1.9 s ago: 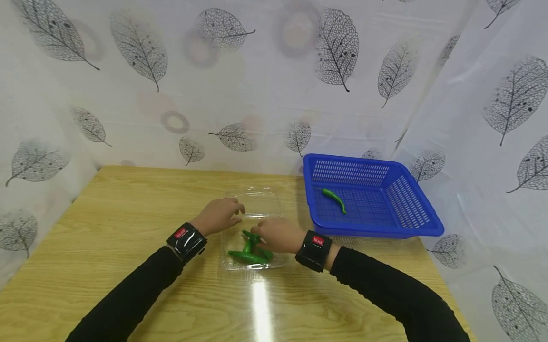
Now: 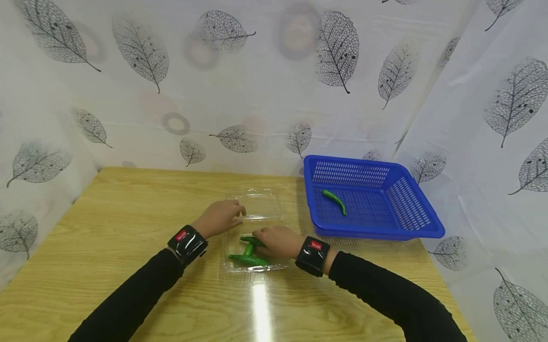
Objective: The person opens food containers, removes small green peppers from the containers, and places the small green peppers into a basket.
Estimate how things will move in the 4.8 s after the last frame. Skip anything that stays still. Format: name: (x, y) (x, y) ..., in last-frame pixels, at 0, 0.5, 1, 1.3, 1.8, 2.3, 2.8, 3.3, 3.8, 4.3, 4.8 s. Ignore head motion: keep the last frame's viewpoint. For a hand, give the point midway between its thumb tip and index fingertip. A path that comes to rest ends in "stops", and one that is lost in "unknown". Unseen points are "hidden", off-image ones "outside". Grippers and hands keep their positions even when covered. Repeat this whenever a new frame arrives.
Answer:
green pepper: (257, 243) (255, 243) (254, 243) (253, 239) (263, 221) (305, 185) (342, 173) (353, 177) (356, 188) (355, 195) (353, 197)
right hand: (256, 248) (254, 248) (252, 244) (253, 239) (264, 224) (301, 188) (337, 175) (347, 178) (349, 187) (350, 194) (348, 197)

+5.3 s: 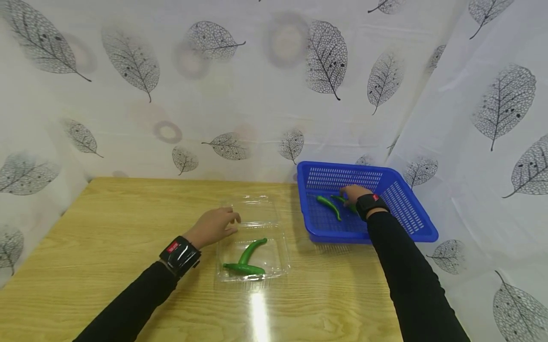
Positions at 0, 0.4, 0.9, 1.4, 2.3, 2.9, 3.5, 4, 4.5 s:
left hand: (237, 228) (227, 229) (216, 233) (219, 246) (219, 257) (221, 258) (221, 258) (220, 257) (220, 251)
right hand: (342, 203) (341, 202) (341, 201) (335, 197) (255, 238) (245, 270) stops

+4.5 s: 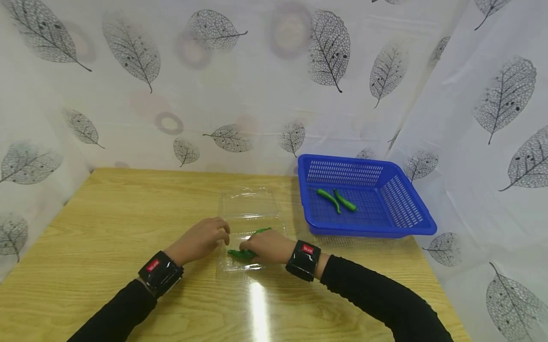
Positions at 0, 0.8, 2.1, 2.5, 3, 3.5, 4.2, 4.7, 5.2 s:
green pepper: (245, 255) (245, 251) (292, 192) (321, 176) (348, 168) (360, 174) (366, 187) (365, 193) (364, 196)
right hand: (248, 259) (246, 255) (291, 194) (319, 178) (348, 171) (359, 176) (363, 187) (363, 193) (360, 195)

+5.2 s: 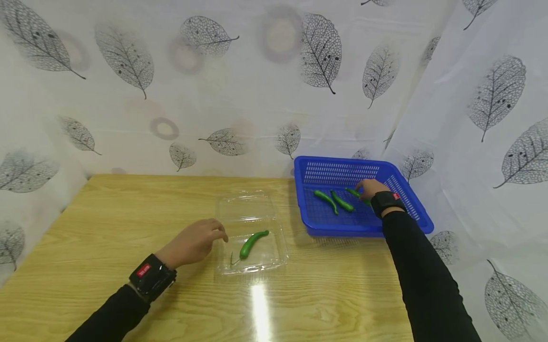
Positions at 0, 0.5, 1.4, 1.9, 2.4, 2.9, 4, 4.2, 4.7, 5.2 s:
green pepper: (360, 197) (360, 197) (359, 202) (359, 203) (360, 202) (359, 202) (358, 208) stops
left hand: (216, 240) (228, 228) stops
right hand: (357, 196) (358, 197) (358, 201) (359, 203) (361, 201) (361, 201) (361, 201) (362, 195) (346, 185) (292, 195)

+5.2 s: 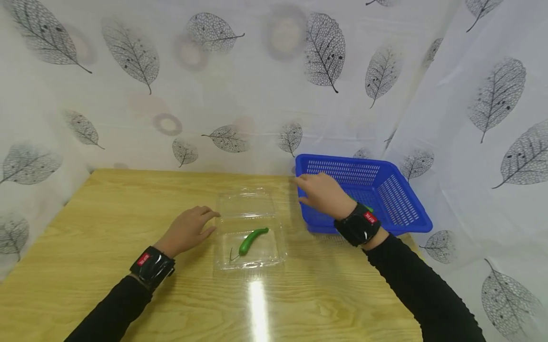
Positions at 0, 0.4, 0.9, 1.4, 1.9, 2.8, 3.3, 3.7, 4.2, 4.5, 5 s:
curved green pepper: (251, 238) (251, 238) (251, 238) (246, 244) (246, 246) (246, 248) (247, 242) (252, 233) (279, 211) (309, 191) (346, 180)
left hand: (217, 223) (218, 232) (220, 248) (221, 253) (223, 256) (222, 255) (222, 254) (222, 254) (223, 254) (222, 255) (220, 249)
right hand: (294, 192) (252, 232) (247, 242) (247, 242) (248, 245) (247, 245) (250, 241) (254, 234) (280, 211) (307, 194) (345, 183)

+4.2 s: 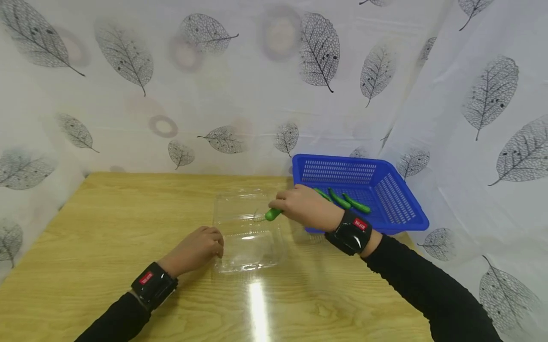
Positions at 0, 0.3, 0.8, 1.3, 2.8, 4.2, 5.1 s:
curved green pepper: (275, 212) (305, 192) (342, 180) (355, 178) (365, 184) (373, 199) (371, 202)
left hand: (220, 256) (219, 257) (217, 251) (216, 236) (224, 224) stops
right hand: (277, 212) (304, 194) (342, 183) (354, 182) (366, 185) (373, 202) (372, 202)

